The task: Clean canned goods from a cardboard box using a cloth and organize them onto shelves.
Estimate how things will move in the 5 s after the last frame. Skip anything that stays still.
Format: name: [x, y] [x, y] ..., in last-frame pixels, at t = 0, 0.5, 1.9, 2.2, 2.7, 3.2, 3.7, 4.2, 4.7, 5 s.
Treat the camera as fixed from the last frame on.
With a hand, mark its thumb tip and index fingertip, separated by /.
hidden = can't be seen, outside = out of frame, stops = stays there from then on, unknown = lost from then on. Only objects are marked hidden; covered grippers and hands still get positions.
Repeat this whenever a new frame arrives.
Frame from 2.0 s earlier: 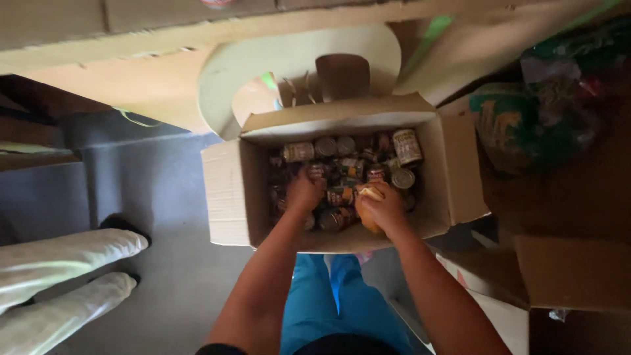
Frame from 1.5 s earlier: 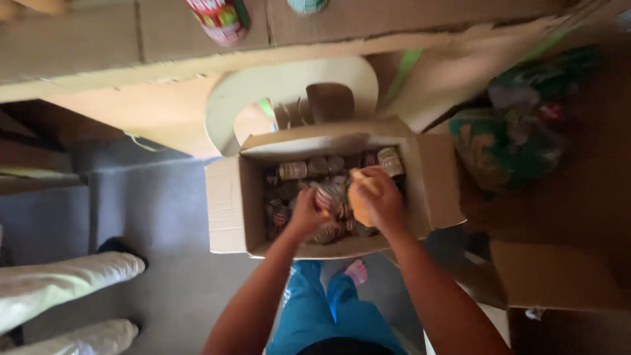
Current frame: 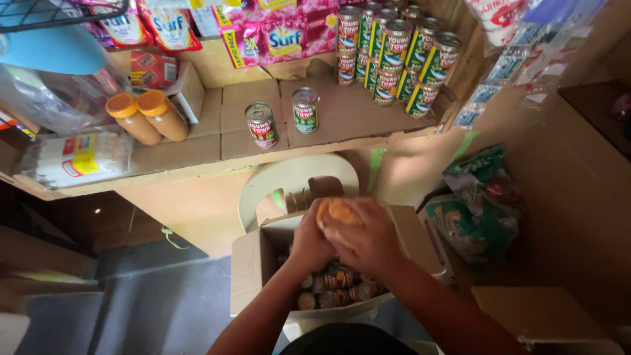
orange cloth: [340, 213] [333, 227] [341, 205] [331, 229] [319, 256] stops
red sardine can: [325, 217] [323, 204] [304, 219] [287, 217] [295, 193] [308, 156] [332, 155] [368, 163] [407, 172] [417, 164]
red sardine can: [261, 125] [261, 125] [261, 125] [261, 125] [261, 125] [264, 128] [319, 192] [356, 213] [382, 222] [384, 219]
left hand: [350, 233]/[333, 203] [308, 201]/[332, 205] [289, 212]/[304, 201] [263, 206]/[291, 204] [278, 193]/[278, 176] [268, 140]/[248, 121] [318, 211]/[308, 178] [364, 218]/[361, 197] [390, 240]/[393, 203] [374, 210]/[404, 207]
right hand: [334, 236]/[327, 217] [318, 256]/[312, 237] [319, 220]/[321, 200] [309, 255]/[307, 234] [287, 218]/[289, 189] [298, 165]/[306, 144] [319, 167]/[331, 142] [366, 182]/[372, 148] [417, 198]/[407, 155] [429, 187]/[413, 153]

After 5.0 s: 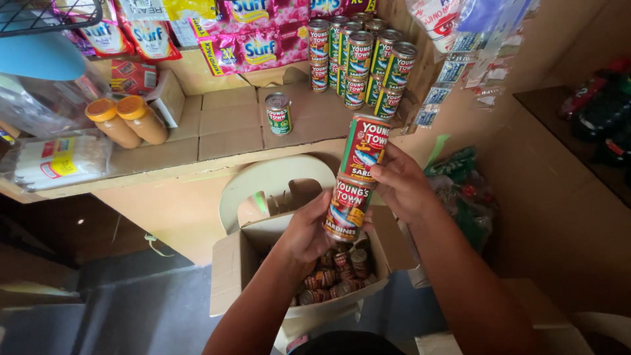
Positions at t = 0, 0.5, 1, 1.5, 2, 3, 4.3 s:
red sardine can: [364, 149] [345, 138] [341, 87] [325, 70] [317, 41] [323, 42] [327, 46]
red sardine can: [347, 209] [338, 186] [332, 122] [323, 99] [318, 73] [322, 73] [314, 90]
left hand: [325, 190]/[357, 191] [351, 200]/[337, 168] [345, 137]/[327, 109] [333, 110]/[319, 92] [324, 87]/[309, 65] [324, 89]/[315, 65] [330, 115]/[324, 104]
right hand: [373, 168]/[363, 140] [352, 163]/[350, 128] [339, 117]/[346, 82] [321, 94]/[329, 65] [329, 105]/[326, 85] [328, 120]/[330, 84] [341, 127]/[339, 106]

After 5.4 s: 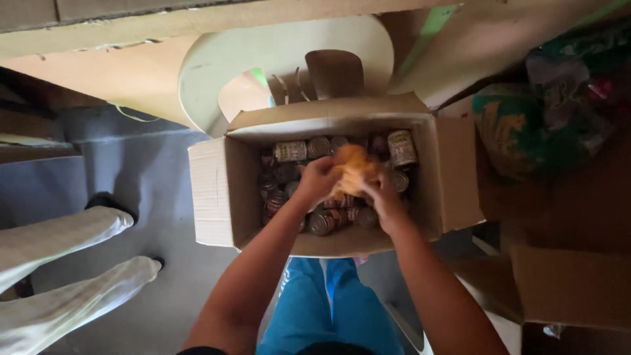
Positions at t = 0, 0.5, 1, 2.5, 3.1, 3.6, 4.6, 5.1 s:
orange cloth: [353, 171] [407, 182] [423, 189] outside outside outside [539, 353] [362, 174]
red sardine can: hidden hidden [357, 182] [341, 164] [356, 207] [349, 208] [368, 241] outside
left hand: [339, 172]/[338, 162] [352, 182]/[340, 170] [366, 204]/[361, 163] [325, 151]/[352, 147] [329, 211]/[345, 193] [322, 206]/[344, 204] [363, 266]/[383, 208] outside
right hand: [360, 178]/[364, 167] [400, 179]/[408, 163] [434, 168]/[429, 161] [443, 240]/[456, 210] [430, 220]/[429, 176] [423, 282]/[436, 267] [459, 206]/[463, 179] [356, 143]/[359, 65]

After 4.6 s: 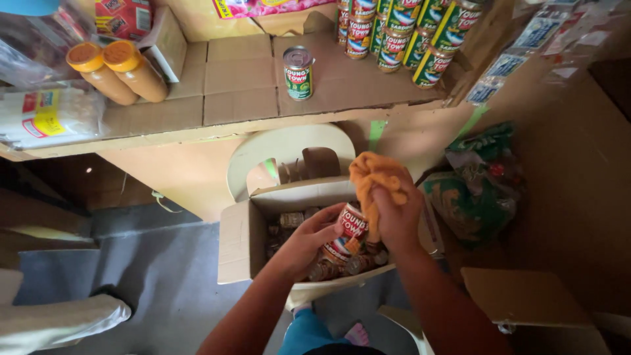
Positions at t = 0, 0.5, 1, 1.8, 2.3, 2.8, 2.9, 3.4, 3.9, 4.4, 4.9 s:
orange cloth: [375, 184] [335, 161] [330, 135] [374, 243] [374, 244] [379, 199] [377, 190] [344, 178] [368, 168] [356, 194] [373, 206]
red sardine can: [346, 235] [319, 110] [332, 82] hidden hidden [339, 74] stops
red sardine can: hidden hidden hidden hidden [342, 260] [349, 211] [352, 206] [315, 180] [313, 189] [322, 206] [343, 217]
left hand: [339, 225]/[349, 207] [325, 121]/[306, 87] [326, 94]/[312, 60] [342, 255]/[336, 251] [347, 265]/[344, 260] [371, 227]/[360, 193] [371, 224]/[361, 187] [329, 201]/[322, 160] [313, 173]/[324, 174] [308, 179]/[325, 178] [350, 214]/[324, 190]
right hand: [376, 189]/[374, 176] [332, 174]/[329, 140] [320, 140]/[324, 98] [368, 245]/[369, 231] [371, 238]/[370, 226] [372, 211]/[374, 195] [373, 207]/[376, 189] [332, 181]/[340, 171] [367, 157]/[371, 144] [367, 175]/[348, 160] [379, 191]/[372, 179]

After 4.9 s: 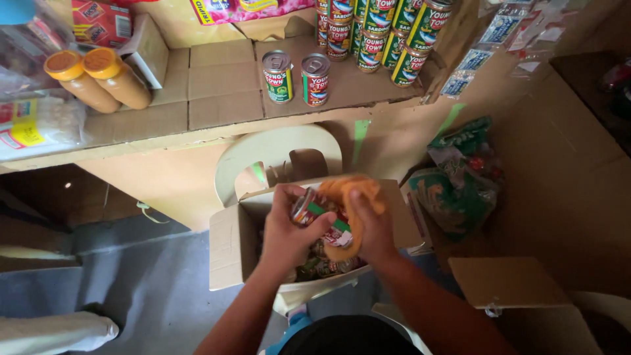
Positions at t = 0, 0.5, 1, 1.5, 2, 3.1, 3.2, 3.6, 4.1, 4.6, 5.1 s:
orange cloth: [352, 207] [333, 211] [342, 216] [348, 207] [339, 210] [304, 236] stops
red sardine can: [314, 80] [314, 80] [314, 80] [314, 80] [314, 80] [298, 72] [304, 73] [311, 78] [315, 78] [332, 55] [348, 27]
red sardine can: [321, 219] [310, 210] [322, 198] [321, 204] [287, 199] [328, 26] [312, 21] [310, 26] [318, 30] [339, 6] outside
left hand: [328, 215]/[302, 194] [292, 189]/[304, 189] [298, 183]/[300, 185] [303, 185]/[307, 184] [274, 193]/[293, 195] [311, 92]/[278, 68] [312, 90]/[284, 69] [314, 93]/[293, 64] [319, 93]/[297, 62] [333, 70]/[316, 41] [347, 47]/[326, 15]
right hand: [356, 192]/[350, 181] [341, 234]/[339, 205] [341, 231]/[344, 207] [347, 224]/[348, 199] [330, 221]/[333, 202] [323, 52]/[341, 13] [312, 47]/[328, 1] [314, 60]/[322, 8] [319, 64]/[330, 22] [327, 46]/[342, 12] [348, 59]/[364, 32]

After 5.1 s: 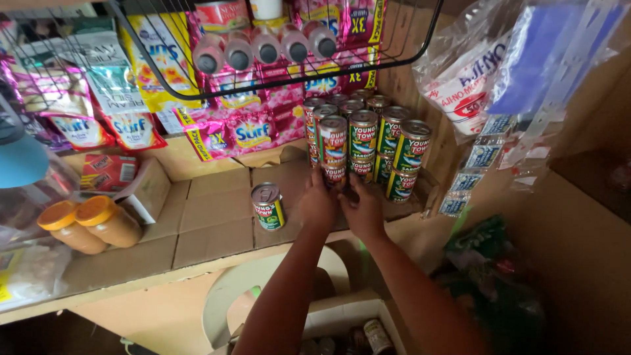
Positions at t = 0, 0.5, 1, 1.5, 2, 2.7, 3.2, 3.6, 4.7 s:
orange cloth: outside outside outside outside outside outside outside [340, 345] outside
red sardine can: [335, 177] [338, 174] [326, 214] stops
red sardine can: [333, 141] [337, 140] [334, 171] stops
red sardine can: hidden hidden hidden hidden hidden hidden outside outside [301, 349]
left hand: [339, 188]/[317, 166] [342, 187]/[319, 161] [338, 301]/[340, 291] outside outside outside outside outside [305, 343]/[305, 323]
right hand: [341, 197]/[352, 175] [343, 198]/[349, 178] [355, 303]/[352, 291] outside outside outside outside outside/[334, 334] outside

